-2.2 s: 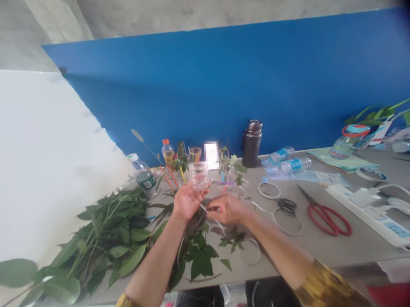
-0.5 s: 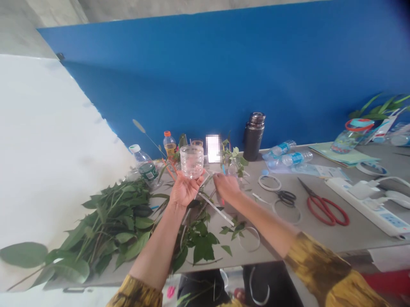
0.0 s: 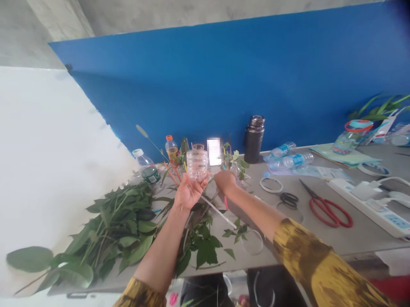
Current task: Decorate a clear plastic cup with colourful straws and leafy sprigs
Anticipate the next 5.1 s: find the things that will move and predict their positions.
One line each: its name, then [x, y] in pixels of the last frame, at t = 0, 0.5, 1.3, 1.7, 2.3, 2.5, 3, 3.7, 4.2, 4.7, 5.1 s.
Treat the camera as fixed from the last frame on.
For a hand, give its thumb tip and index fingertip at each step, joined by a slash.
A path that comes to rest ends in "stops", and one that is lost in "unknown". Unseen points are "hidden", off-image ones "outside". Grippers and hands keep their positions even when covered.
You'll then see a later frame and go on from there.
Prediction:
clear ribbed plastic cup: [197, 165] [196, 164] [203, 167] [215, 178] [204, 170] [210, 174] [213, 176] stops
purple straw: hidden hidden [222, 195] [224, 196] [241, 198] [228, 171] [225, 170] stops
left hand: [189, 169]/[197, 164] [188, 167]/[197, 164] [196, 173]/[199, 169] [207, 178]/[209, 178] [197, 171]/[204, 173] [201, 173]/[208, 176] [205, 174]/[210, 178] [205, 173]/[212, 178] [222, 187]/[217, 179] stops

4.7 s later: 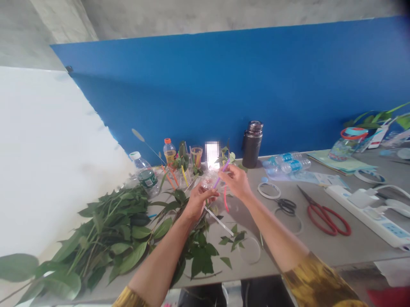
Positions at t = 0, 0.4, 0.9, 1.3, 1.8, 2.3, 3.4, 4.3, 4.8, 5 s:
purple straw: [220, 175] [220, 175] [221, 175] [221, 175] [222, 176] [225, 175] [224, 177] [224, 177] [226, 177] [228, 179]
right hand: [219, 173]/[220, 173] [218, 174]/[219, 173] [217, 175]/[218, 175] [218, 175]/[218, 174] [216, 180]/[219, 181] [216, 181]/[220, 182] [216, 182]/[218, 184] [220, 178]/[223, 182] [216, 188]/[217, 180] [218, 189]/[220, 188]

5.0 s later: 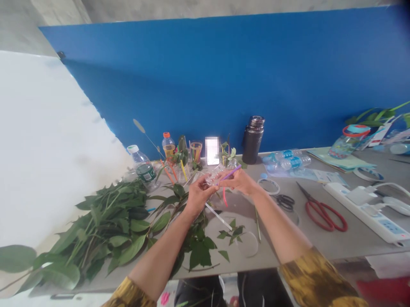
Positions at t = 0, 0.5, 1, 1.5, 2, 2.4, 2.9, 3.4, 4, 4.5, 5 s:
purple straw: [228, 174] [226, 173] [223, 172] [224, 173] [223, 171] [220, 170] [215, 167] [214, 166] [217, 159] [215, 163] [210, 175]
left hand: [219, 187]/[213, 175] [217, 184]/[214, 175] [216, 184]/[213, 175] [217, 183]/[210, 180] [215, 182]/[212, 182] [213, 181]/[211, 180] [207, 177]/[208, 181] [214, 182]/[211, 177] [206, 178]/[210, 179] [204, 188]/[208, 186] [188, 180]/[191, 179]
right hand: [217, 184]/[219, 183] [218, 180]/[217, 180] [216, 179]/[217, 177] [216, 175]/[221, 181] [221, 172]/[222, 176] [220, 171]/[219, 176] [219, 176]/[219, 175] [221, 172]/[220, 176] [229, 164]/[227, 172] [228, 168]/[226, 175] [223, 172]/[223, 181]

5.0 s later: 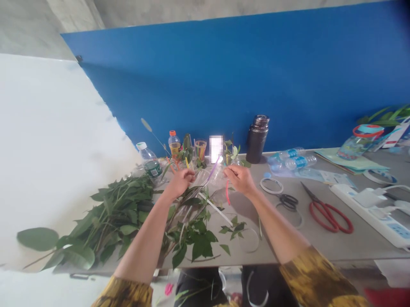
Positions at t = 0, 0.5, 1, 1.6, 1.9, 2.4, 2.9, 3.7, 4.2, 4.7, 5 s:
clear ribbed plastic cup: [217, 176] [218, 176] [218, 178] [218, 177] [218, 177] [219, 172] [211, 164] stops
purple straw: [213, 171] [214, 173] [214, 175] [213, 174] [213, 175] [217, 159] [204, 149] [207, 150] [208, 153] stops
long pale translucent straw: hidden hidden [197, 176] [197, 166] [191, 159] [201, 144] [221, 147] [221, 154] [226, 146] stops
left hand: [192, 176]/[195, 176] [193, 187]/[189, 184] [193, 187]/[191, 185] [194, 179]/[194, 180] [195, 172]/[195, 173] [197, 160]/[196, 159] [205, 165]/[207, 165] [205, 166]/[208, 165] [208, 169]/[207, 165] [209, 170]/[208, 165] [212, 172]/[208, 164]
right hand: [226, 170]/[225, 178] [229, 166]/[226, 175] [226, 169]/[225, 178] [226, 169]/[225, 178] [226, 166]/[226, 176] [230, 157]/[227, 169] [210, 157]/[213, 158] [218, 146]/[218, 156] [224, 138]/[226, 148] stops

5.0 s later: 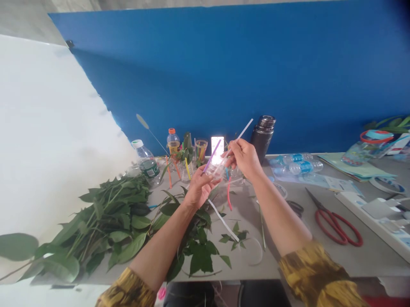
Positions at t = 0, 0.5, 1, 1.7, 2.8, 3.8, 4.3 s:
right hand: [227, 138]/[229, 149] [214, 161]/[219, 162] [216, 157]/[222, 163] [213, 162]/[221, 167] [211, 166]/[216, 169] [210, 169]/[215, 170] [212, 165]/[215, 168]

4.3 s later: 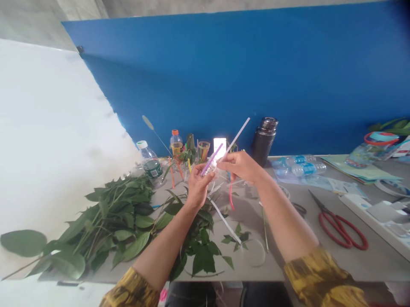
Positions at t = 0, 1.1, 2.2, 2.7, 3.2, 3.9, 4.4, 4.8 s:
clear ribbed plastic cup: [217, 171] [213, 167] [212, 164] [213, 165] [213, 165] [217, 167] [221, 172] [221, 171]
purple straw: [212, 159] [206, 157] [205, 153] [206, 154] [207, 153] [212, 157] [215, 160] [214, 164]
long pale translucent straw: [231, 145] [219, 139] [216, 134] [218, 135] [218, 134] [226, 141] [233, 146] [238, 149]
small black-handled scissors: [297, 209] [297, 209] [291, 206] [290, 209] [281, 215] [282, 223] [274, 188] [268, 186]
left hand: [215, 172]/[207, 167] [208, 169]/[207, 165] [204, 168]/[208, 166] [205, 168]/[209, 166] [206, 168]/[210, 166] [209, 171]/[212, 168] [212, 173]/[214, 168] [214, 177]/[214, 168]
right hand: [216, 166]/[218, 169] [224, 158]/[225, 163] [298, 217]/[299, 221] [296, 215]/[297, 219] [285, 214]/[291, 224] [291, 233]/[292, 234] [280, 194]/[279, 190] [262, 193]/[269, 188]

